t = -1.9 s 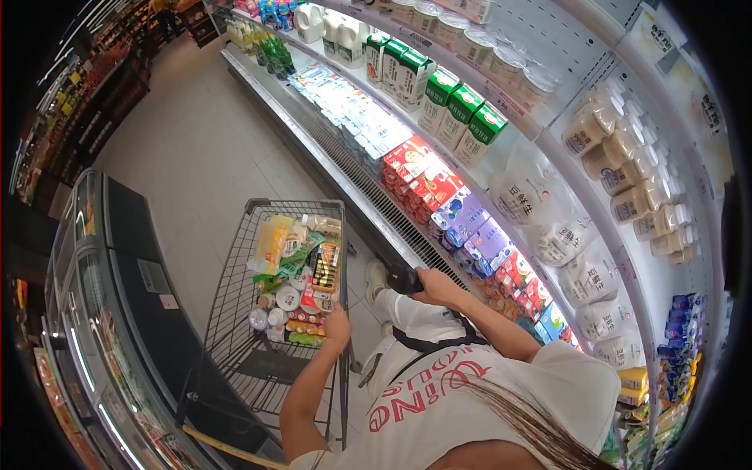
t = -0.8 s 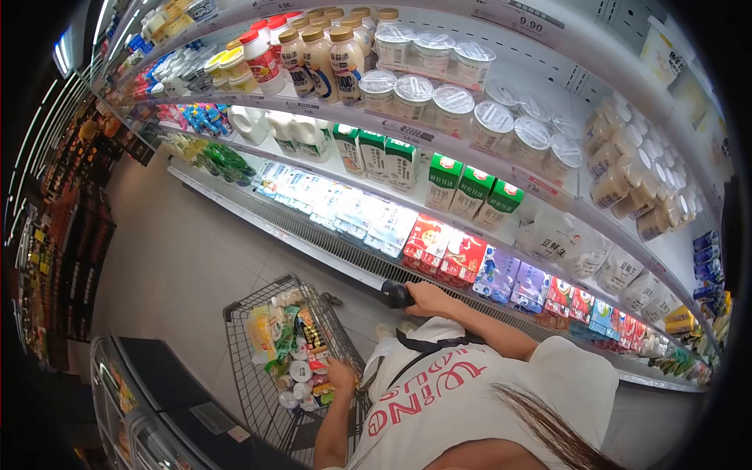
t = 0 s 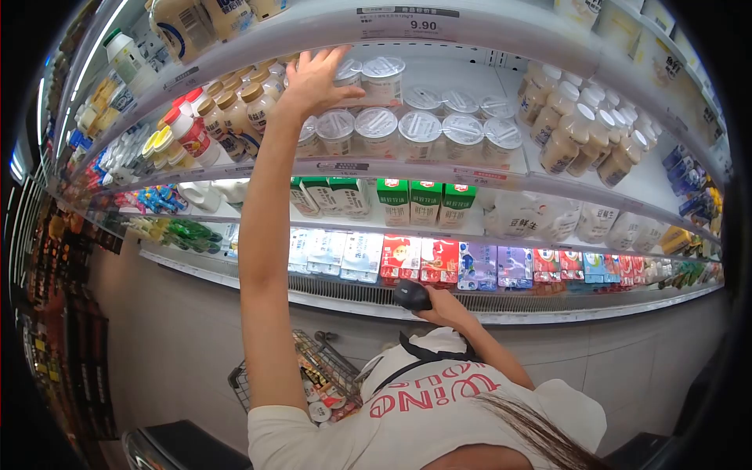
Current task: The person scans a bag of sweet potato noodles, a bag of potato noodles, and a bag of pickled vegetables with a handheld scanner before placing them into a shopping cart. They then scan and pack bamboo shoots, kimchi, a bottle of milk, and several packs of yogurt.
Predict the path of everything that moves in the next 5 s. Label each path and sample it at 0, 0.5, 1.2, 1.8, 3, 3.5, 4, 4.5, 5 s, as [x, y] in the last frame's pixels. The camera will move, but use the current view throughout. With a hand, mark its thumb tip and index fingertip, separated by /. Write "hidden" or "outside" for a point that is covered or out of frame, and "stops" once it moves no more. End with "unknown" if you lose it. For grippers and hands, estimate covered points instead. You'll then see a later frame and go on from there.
gray wire shopping cart: [317, 378] [317, 378] [317, 378] [317, 378] [317, 378] [288, 430] [294, 422] [245, 407] [213, 406]
black handheld barcode scanner: [411, 295] [418, 295] [373, 300] [330, 283] [351, 338] [357, 337] [337, 331] [284, 320] [245, 317]
clear-wrapped three-pack of yogurt cups: [347, 78] [327, 101] [271, 276] [279, 256] [294, 354] [107, 268] stops
left hand: [356, 94]/[346, 47] [360, 117]/[338, 77] [253, 275]/[263, 238] [273, 291]/[293, 258] [297, 353]/[289, 366] [338, 380]/[322, 384] [335, 381]/[323, 380] [301, 379]/[287, 378] [260, 371]/[251, 368]
right hand: [415, 314]/[419, 293] [422, 313]/[425, 292] [394, 328]/[379, 290] [347, 318]/[336, 284] [361, 353]/[355, 335] [369, 350]/[361, 332] [348, 344]/[345, 328] [291, 332]/[294, 319] [249, 327]/[251, 314]

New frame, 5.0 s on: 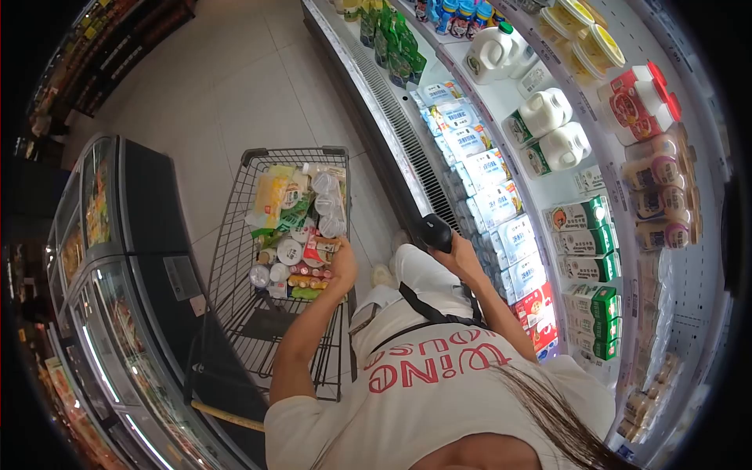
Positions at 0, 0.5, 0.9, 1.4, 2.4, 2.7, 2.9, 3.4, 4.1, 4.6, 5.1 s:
gray wire shopping cart: [282, 270] [256, 161] [266, 118] [266, 75] [275, 12] stops
black handheld barcode scanner: [435, 233] [402, 155] [392, 116] [388, 82] [416, 65] [416, 66] [417, 43] outside [398, 38] [356, 46] [354, 52]
small white milk bottle: hidden hidden outside outside outside outside outside outside outside [266, 79] [268, 63]
left hand: [349, 253]/[341, 240] [332, 187]/[325, 177] [326, 161]/[316, 147] [313, 129]/[307, 117] outside outside outside outside [322, 21]/[316, 22] [283, 108]/[263, 115] [286, 103]/[268, 94]
right hand: [432, 250]/[441, 235] [404, 171]/[410, 159] [392, 131]/[403, 126] [382, 94]/[395, 90] [403, 71]/[419, 71] [405, 72]/[421, 72] [406, 49]/[420, 50] outside [390, 45]/[396, 46] [353, 52]/[361, 49] [351, 58]/[359, 54]

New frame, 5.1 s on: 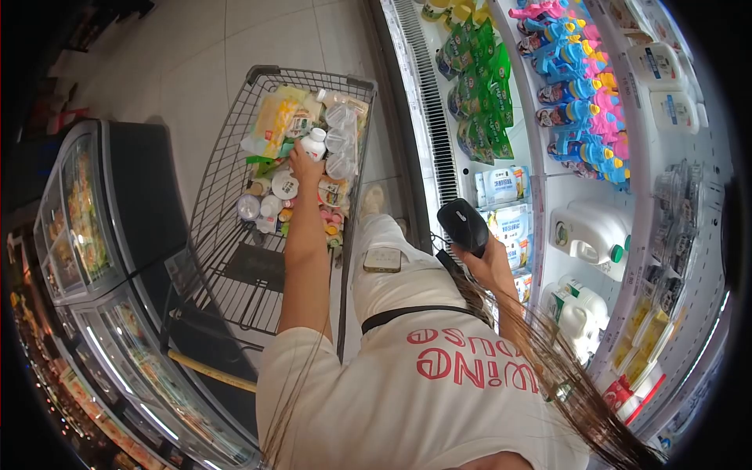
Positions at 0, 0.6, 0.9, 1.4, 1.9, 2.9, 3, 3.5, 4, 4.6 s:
gray wire shopping cart: [276, 211] [283, 225] [275, 233] [264, 201] [236, 136] [253, 38] [256, 32] outside stops
black handheld barcode scanner: [463, 226] [401, 221] [337, 234] [316, 201] [279, 119] [282, 9] outside outside outside outside
small white milk bottle: [311, 147] [268, 37] stops
left hand: [323, 162]/[297, 139] [360, 266]/[337, 252] [347, 289]/[341, 278] [325, 270]/[319, 256] [288, 200]/[283, 192] [278, 94]/[271, 92] [278, 95]/[272, 91] unknown
right hand: [456, 249]/[467, 227] [404, 249]/[408, 221] [346, 251]/[341, 224] [322, 222]/[320, 199] [285, 139]/[288, 120] [282, 18]/[287, 9] [296, 3]/outside outside outside outside

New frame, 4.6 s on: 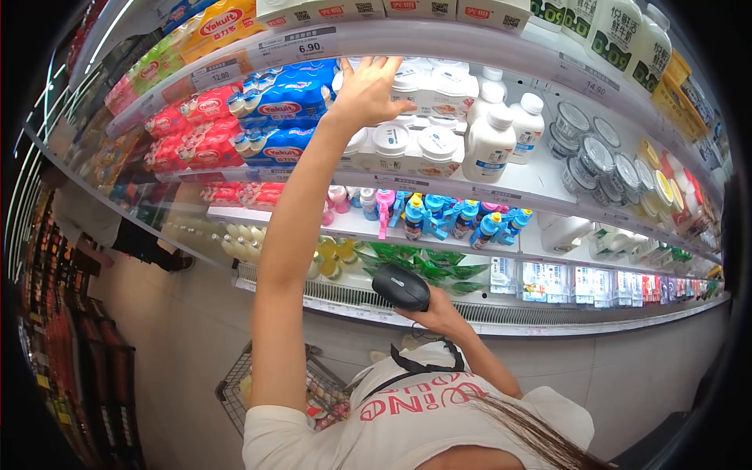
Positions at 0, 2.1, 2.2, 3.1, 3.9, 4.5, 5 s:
black handheld barcode scanner: [401, 287] hidden hidden [291, 337] [270, 363] [264, 362] [262, 344]
white cardboard-sleeved yogurt pack: [417, 89] hidden hidden [271, 405] [280, 407] [285, 404] [279, 407]

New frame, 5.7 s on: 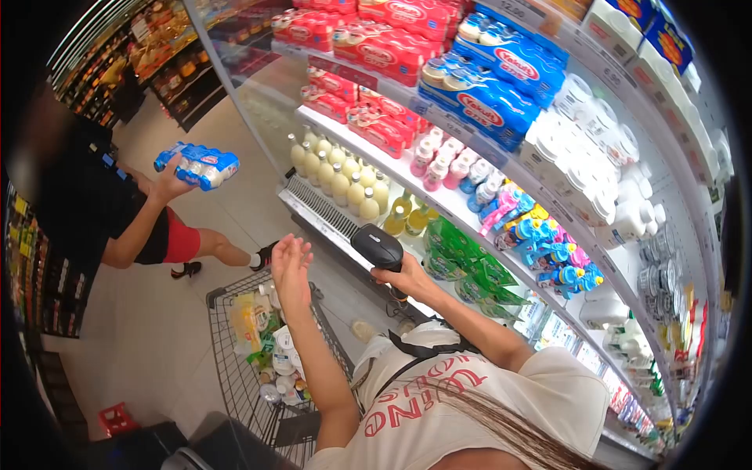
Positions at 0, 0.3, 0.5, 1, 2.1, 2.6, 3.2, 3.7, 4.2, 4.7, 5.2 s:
black handheld barcode scanner: [377, 248] [465, 255] [511, 263] [521, 263] [439, 280] [366, 309] [358, 319] [399, 324] [383, 358] [396, 312] [383, 315]
white cardboard-sleeved yogurt pack: [288, 352] [288, 352] [288, 352] [288, 352] [288, 352] [289, 346] [285, 339] [300, 331] [321, 311] [312, 311] [238, 342]
left hand: [291, 242]/[290, 236] [425, 219]/[422, 212] [476, 195]/[469, 185] [512, 139]/[484, 120] [338, 295]/[311, 296] [308, 355]/[284, 354] [286, 362]/[282, 333] [281, 327]/[304, 286] [307, 301]/[342, 273] [301, 310]/[295, 296] [257, 347]/[229, 352]
right hand: [374, 274]/[375, 255] [453, 281]/[457, 262] [493, 286]/[499, 268] [506, 285]/[509, 270] [437, 304]/[437, 295] [374, 332]/[369, 316] [371, 343]/[359, 321] [407, 353]/[397, 330] [408, 376]/[393, 353] [407, 341]/[396, 320] [392, 333]/[387, 316]

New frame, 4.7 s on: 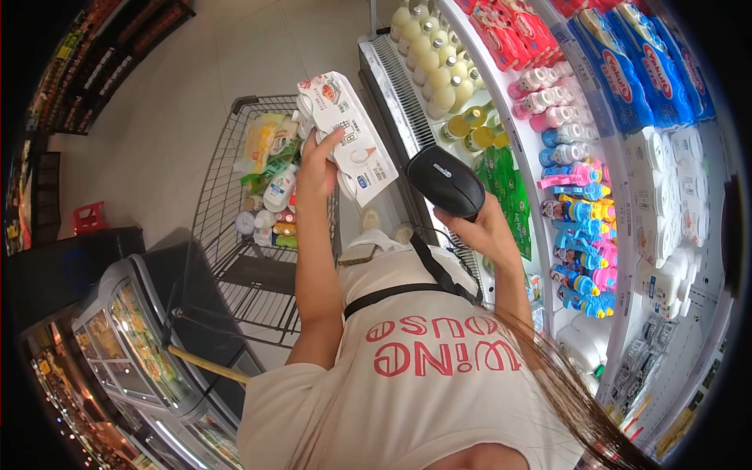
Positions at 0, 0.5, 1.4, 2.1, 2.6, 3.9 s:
black handheld barcode scanner: [445, 182] [417, 186] [410, 177] [517, 197] [533, 188] [581, 128]
white cardboard-sleeved yogurt pack: [348, 137] [242, 149] [290, 135] stops
blue Yakult multipack: [653, 68] [653, 68] [653, 68] [655, 70] [645, 65] [470, 23]
left hand: [338, 129]/[337, 117] [260, 164]/[229, 158] [330, 168]/[309, 154] [654, 63]/[677, 56] [680, 108]/[672, 76] outside
right hand: [438, 220]/[438, 191] [416, 209]/[421, 190] [409, 204]/[419, 178] [501, 219]/[518, 194] [513, 201]/[532, 186] [558, 144]/[568, 128]

